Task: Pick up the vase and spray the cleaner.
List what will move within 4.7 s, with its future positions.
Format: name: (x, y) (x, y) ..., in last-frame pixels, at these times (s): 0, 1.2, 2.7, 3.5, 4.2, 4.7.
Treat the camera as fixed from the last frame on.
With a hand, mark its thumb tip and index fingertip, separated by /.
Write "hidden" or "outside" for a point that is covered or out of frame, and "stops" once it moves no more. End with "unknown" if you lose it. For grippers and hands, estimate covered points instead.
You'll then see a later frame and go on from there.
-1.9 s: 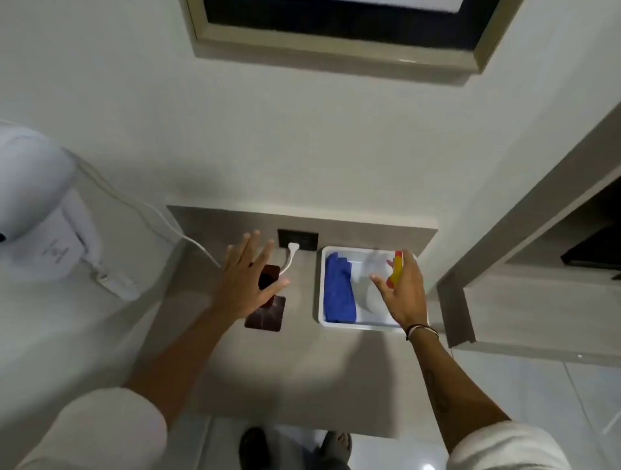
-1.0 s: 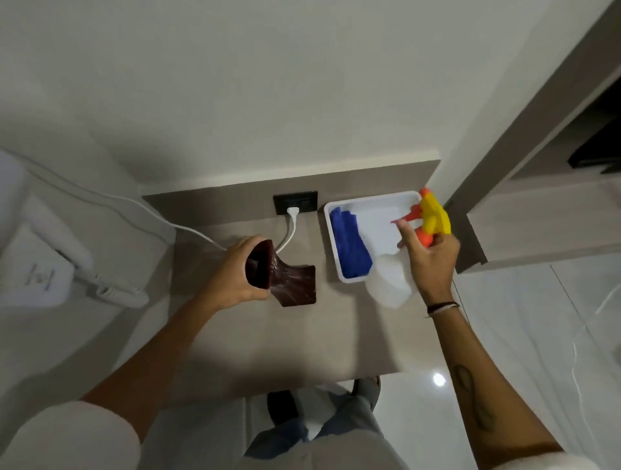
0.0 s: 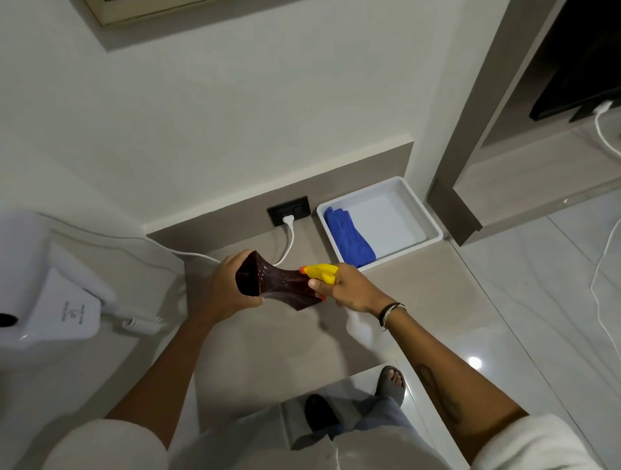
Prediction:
spray bottle with yellow trigger head: (350, 306) (349, 313) (334, 308) (340, 305) (354, 313) (389, 256)
left hand: (262, 303)/(250, 254) (264, 282)/(243, 249) (267, 290)/(248, 242) (259, 286)/(248, 251) (266, 265)/(245, 272) (282, 272)/(255, 267)
right hand: (310, 279)/(304, 271) (308, 287)/(306, 276) (294, 286)/(298, 277) (303, 286)/(309, 284) (307, 298)/(314, 290) (367, 232)/(369, 226)

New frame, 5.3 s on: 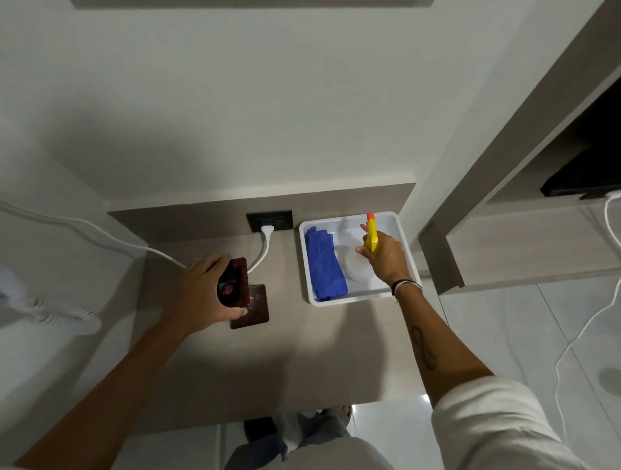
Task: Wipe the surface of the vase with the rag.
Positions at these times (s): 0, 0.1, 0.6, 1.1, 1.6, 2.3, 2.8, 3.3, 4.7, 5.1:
dark red vase: (242, 295) (242, 295) (242, 291) (243, 290) (233, 296) (219, 304) (212, 304) (225, 303) (237, 319) (237, 321)
blue rag: (325, 265) (325, 265) (325, 265) (325, 265) (330, 285) (271, 307) (261, 300) (281, 333) (221, 300) (230, 302)
left hand: (247, 317)/(229, 262) (248, 317)/(230, 263) (250, 314)/(236, 261) (250, 312)/(235, 264) (234, 315)/(224, 264) (201, 325)/(197, 275) (202, 326)/(198, 276) (212, 314)/(201, 274) (210, 332)/(213, 296) (210, 340)/(212, 301)
right hand: (356, 247)/(365, 228) (354, 249)/(365, 229) (312, 270)/(318, 239) (312, 269)/(315, 239) (335, 291)/(344, 262) (266, 332)/(268, 296) (250, 330)/(256, 292) (283, 339)/(285, 305) (217, 352)/(214, 303) (223, 349)/(224, 302)

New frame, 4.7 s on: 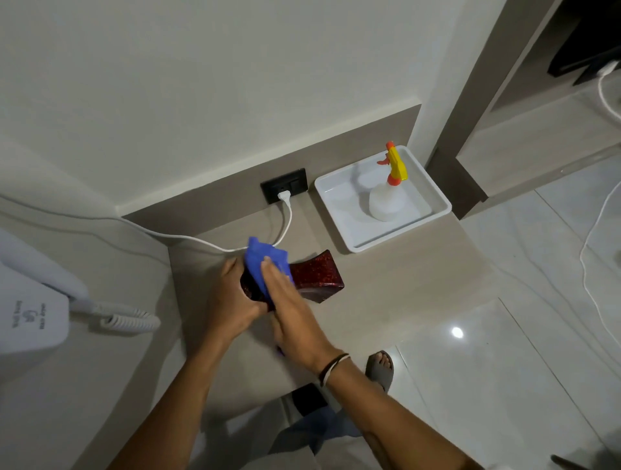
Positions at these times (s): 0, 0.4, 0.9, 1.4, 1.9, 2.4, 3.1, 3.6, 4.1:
dark red vase: (293, 278) (294, 279) (284, 279) (284, 276) (288, 277) (286, 277) (280, 270) stops
blue rag: (267, 268) (276, 269) (335, 297) (326, 282) (264, 273) (269, 272) (323, 277) (238, 264) (253, 264)
left hand: (272, 296)/(262, 264) (276, 302)/(263, 267) (274, 285)/(253, 264) (273, 303)/(239, 247) (271, 292)/(254, 258) (269, 302)/(248, 269) (271, 272)/(243, 235) (250, 291)/(241, 276) (258, 295)/(249, 262)
right hand: (285, 313)/(268, 265) (288, 310)/(277, 263) (344, 295)/(337, 269) (333, 277)/(334, 251) (290, 312)/(268, 266) (291, 312)/(273, 270) (334, 269)/(334, 245) (251, 310)/(242, 262) (263, 305)/(257, 260)

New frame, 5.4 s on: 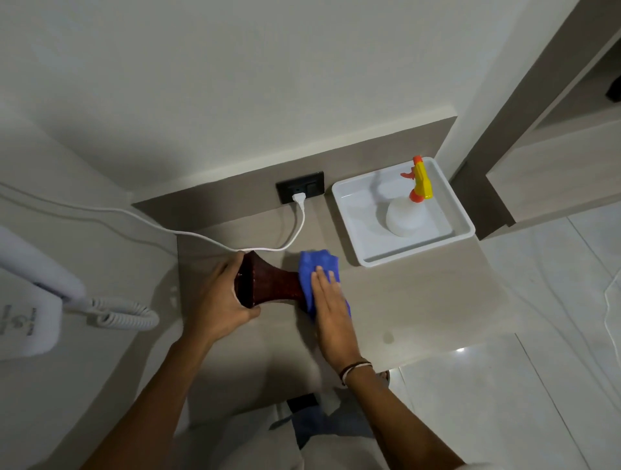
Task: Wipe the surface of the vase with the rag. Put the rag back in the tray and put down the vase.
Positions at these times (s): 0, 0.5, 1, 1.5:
dark red vase: (277, 284) (280, 275) (285, 261) (285, 261)
blue rag: (319, 276) (360, 259) (357, 205) (358, 209)
left hand: (258, 309)/(246, 253) (267, 290)/(286, 232) (284, 300)/(298, 235) (293, 272)/(283, 211)
right hand: (326, 311)/(321, 271) (372, 258)/(368, 234) (363, 220)/(354, 194) (355, 234)/(357, 206)

